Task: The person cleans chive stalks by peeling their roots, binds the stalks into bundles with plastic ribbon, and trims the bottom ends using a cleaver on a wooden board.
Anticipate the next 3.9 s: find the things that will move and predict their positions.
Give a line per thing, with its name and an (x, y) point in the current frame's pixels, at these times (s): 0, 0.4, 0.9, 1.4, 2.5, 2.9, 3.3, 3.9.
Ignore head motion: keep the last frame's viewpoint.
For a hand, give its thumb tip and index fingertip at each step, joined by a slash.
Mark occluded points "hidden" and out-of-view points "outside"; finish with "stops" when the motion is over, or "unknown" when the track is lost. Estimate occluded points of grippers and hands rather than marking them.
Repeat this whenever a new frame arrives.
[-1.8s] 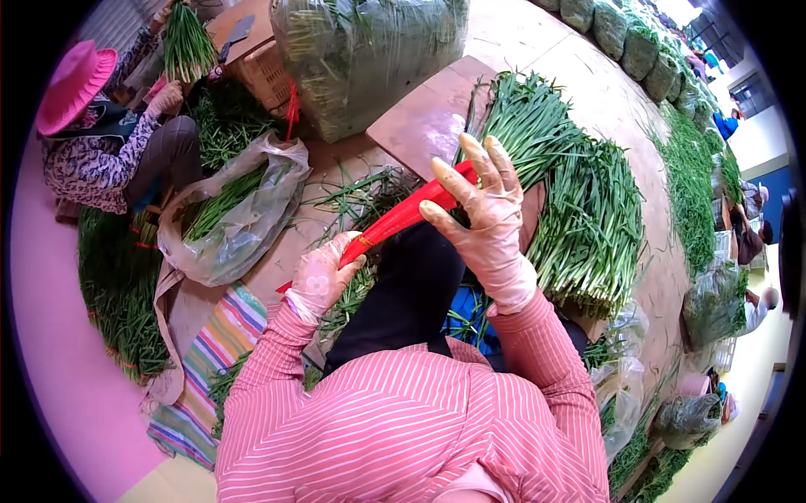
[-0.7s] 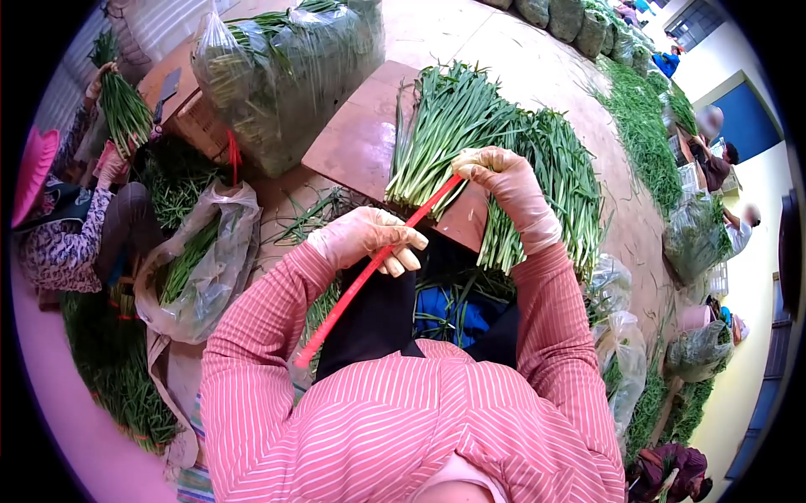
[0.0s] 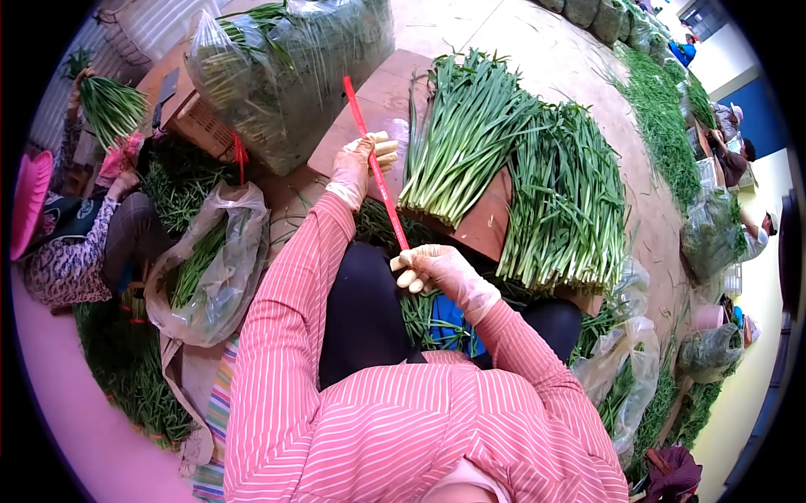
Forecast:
bundle of green chives: (463, 136) (463, 136) (463, 136) (463, 136) (483, 121) (486, 129) (489, 87) (484, 78)
single red plastic ribbon: (377, 170) (378, 170) (379, 169) (379, 168) (382, 146) stops
left hand: (369, 133)/(384, 136) (371, 145)/(352, 116) unknown
right hand: (407, 253)/(398, 266) (404, 237)/(396, 249) (405, 235)/(397, 247) (499, 179)/(491, 186) (485, 133)/(470, 138) (482, 141)/(466, 146) (464, 135)/(483, 108) (452, 133)/(460, 116)

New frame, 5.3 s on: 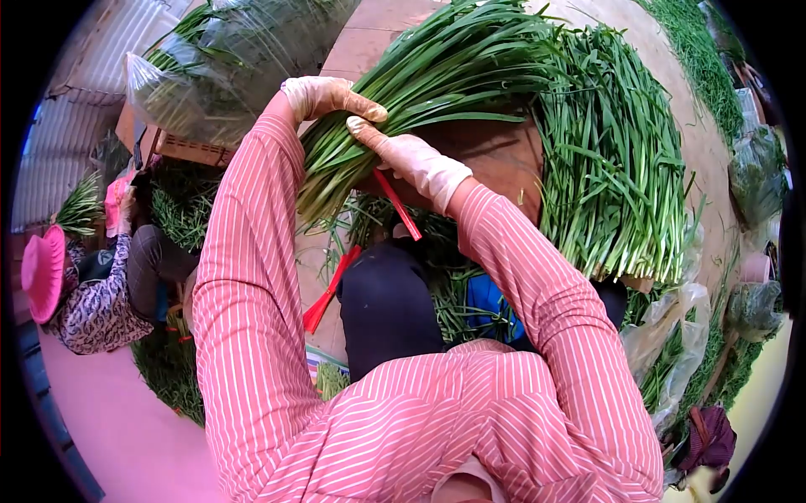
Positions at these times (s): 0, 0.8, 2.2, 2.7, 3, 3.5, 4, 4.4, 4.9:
bundle of green chives: (422, 94) (400, 97) (446, 128) (447, 117) (431, 128) (425, 129) (435, 119) (445, 116) (428, 133)
single red plastic ribbon: (394, 201) (394, 201) (413, 236) (352, 205) (357, 214) (362, 201) (362, 203) (345, 211) (347, 206)
left hand: (381, 115)/(381, 118) (368, 162)/(349, 77) (417, 221)/(400, 117) (416, 213)/(412, 176) (388, 197)/(406, 157) (352, 132)/(351, 140) (358, 134)/(359, 136) (386, 171)/(388, 166) (372, 159)/(372, 158)
right hand: (353, 125)/(356, 140) (405, 185)/(410, 175) (435, 217)/(427, 203) (409, 195)/(394, 175) (407, 192)/(399, 172) (408, 195)/(396, 173) (409, 192)/(400, 169) (404, 192)/(402, 175) (391, 161)/(387, 145)

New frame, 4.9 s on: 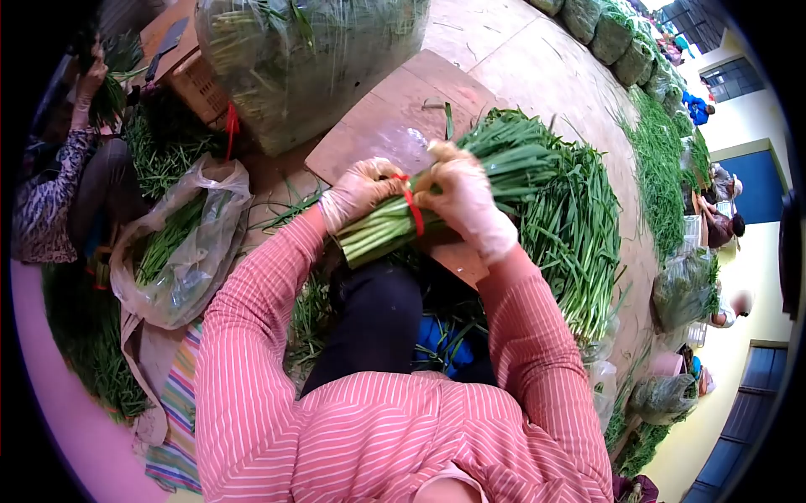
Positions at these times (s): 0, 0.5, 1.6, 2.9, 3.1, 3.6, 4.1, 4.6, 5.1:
bundle of green chives: (460, 182) (468, 150) (405, 159) (404, 157) (401, 156) (406, 159) (406, 156) (417, 161) (410, 167)
single red plastic ribbon: (413, 207) (467, 171) (471, 197) (455, 203) (458, 201) (456, 206) (454, 211) (457, 211) (460, 206)
left hand: (404, 184)/(403, 183) (446, 168)/(444, 164) (466, 198)/(474, 190) (458, 196)/(465, 187) (458, 181)/(459, 178) (469, 195)/(461, 180) (469, 201)/(475, 195) (461, 176)/(456, 162) (455, 220)/(438, 211)
right hand: (426, 191)/(428, 178) (456, 216)/(480, 179) (475, 194)/(474, 186) (474, 191)/(475, 195) (475, 201)/(478, 202) (474, 187)/(475, 189) (473, 191)/(477, 198) (474, 188)/(477, 179) (465, 192)/(465, 189)

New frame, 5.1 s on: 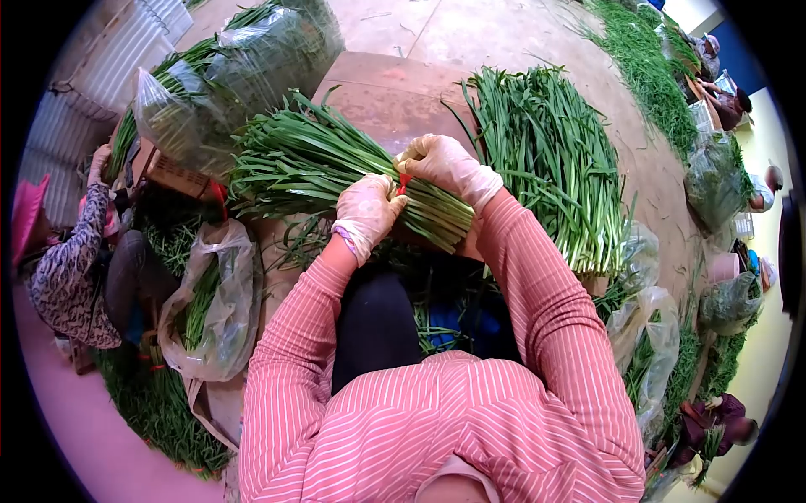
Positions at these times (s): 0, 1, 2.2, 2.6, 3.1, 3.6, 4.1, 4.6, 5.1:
bundle of green chives: (343, 170) (342, 171) (350, 170) (366, 174) (394, 189) (373, 178) (372, 189) (361, 161) (356, 175)
single red plastic ribbon: (402, 185) (404, 186) (397, 191) (400, 184) (395, 185) (377, 175) (399, 194) (399, 169) (377, 166)
steel cleaver: hidden hidden hidden hidden (541, 379) (522, 372) (561, 353) (646, 298) (494, 209)
left hand: (405, 199)/(386, 197) (404, 205)/(389, 206) (393, 188)/(383, 190) (396, 182)/(386, 183) (384, 190)/(381, 183) (347, 179)/(350, 164) (377, 227)/(395, 162) (381, 192)/(406, 135) (364, 175)/(369, 161)
right hand: (404, 169)/(407, 165) (426, 176)/(430, 172) (402, 178)/(410, 177) (452, 149)/(457, 144) (554, 398)/(549, 400) (499, 387)/(501, 392) (554, 396)/(546, 402) (606, 345)/(606, 340) (497, 253)/(491, 259)

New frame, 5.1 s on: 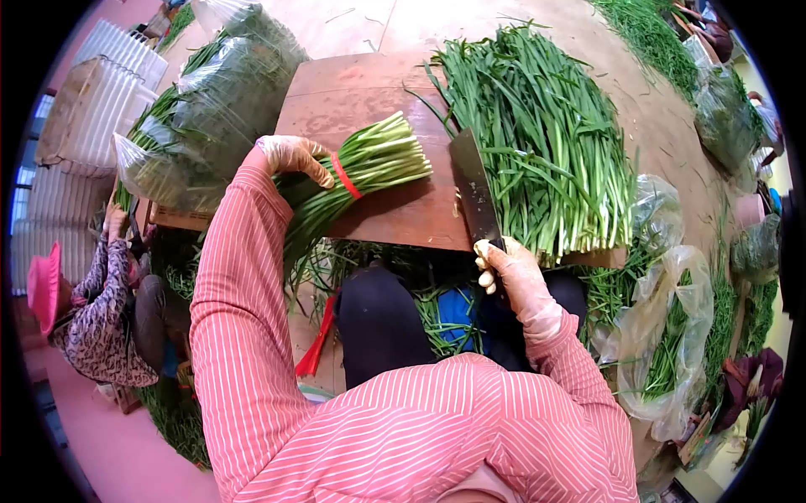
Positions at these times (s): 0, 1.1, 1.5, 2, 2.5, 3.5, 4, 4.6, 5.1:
bundle of green chives: (327, 189) (316, 213) (311, 215) (333, 214) (306, 234) (335, 214) (324, 211) stops
single red plastic ribbon: (344, 176) (373, 216) (373, 218) (363, 200) (363, 200) (363, 200) hidden hidden hidden
steel cleaver: (476, 195) (462, 190) (435, 183) (431, 180) (443, 191) (429, 176) stops
left hand: (330, 189)/(338, 171) (416, 205)/(407, 153) (416, 206)/(405, 157) (358, 174)/(342, 115) (418, 208)/(389, 138) (358, 144)/(349, 107) (419, 214)/(398, 137) (417, 202)/(401, 151) (419, 199)/(401, 163)
right hand: (483, 246)/(480, 251) (462, 248)/(470, 228) (449, 249)/(455, 228) (446, 243)/(453, 222) (444, 239)/(449, 218) (442, 235)/(453, 220) (444, 225)/(454, 219) (443, 221)/(449, 227) (441, 219)/(448, 223)

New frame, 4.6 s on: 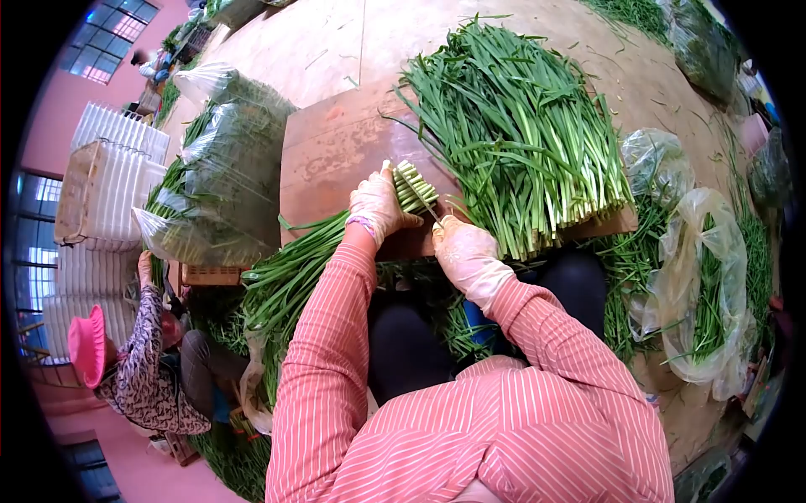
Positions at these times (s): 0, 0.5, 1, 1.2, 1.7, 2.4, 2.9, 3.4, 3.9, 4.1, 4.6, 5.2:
bundle of green chives: (327, 239) (326, 242) (327, 242) (329, 243) (328, 239) (331, 234) (338, 243) (338, 244) (343, 227) (344, 228) (337, 240) (335, 243)
single red plastic ribbon: hidden hidden hidden hidden hidden hidden hidden hidden (367, 230) (367, 231) (372, 238) (378, 246)
steel cleaver: (419, 195) (418, 194) (401, 172) (411, 178) (402, 165) (422, 162) (431, 173) (419, 179) (407, 173) (399, 168) (422, 163) (429, 178)
left hand: (412, 216)/(387, 173) (413, 212)/(390, 184) (413, 210)/(391, 185) (410, 210)/(389, 182) (412, 211)/(388, 184) (415, 217)/(389, 177) (421, 235)/(394, 177) (418, 227)/(388, 174) (397, 216)/(381, 166) (399, 217)/(384, 167) (413, 223)/(379, 166) (404, 219)/(374, 170)
right hand: (436, 226)/(445, 231) (434, 225)/(444, 228) (424, 204)/(434, 209) (432, 216)/(445, 223) (424, 203)/(434, 209) (445, 204)/(453, 213) (454, 210)/(462, 220) (438, 221)/(447, 229) (431, 204)/(437, 212) (425, 199)/(430, 203) (446, 205)/(453, 211) (446, 217)/(453, 225)

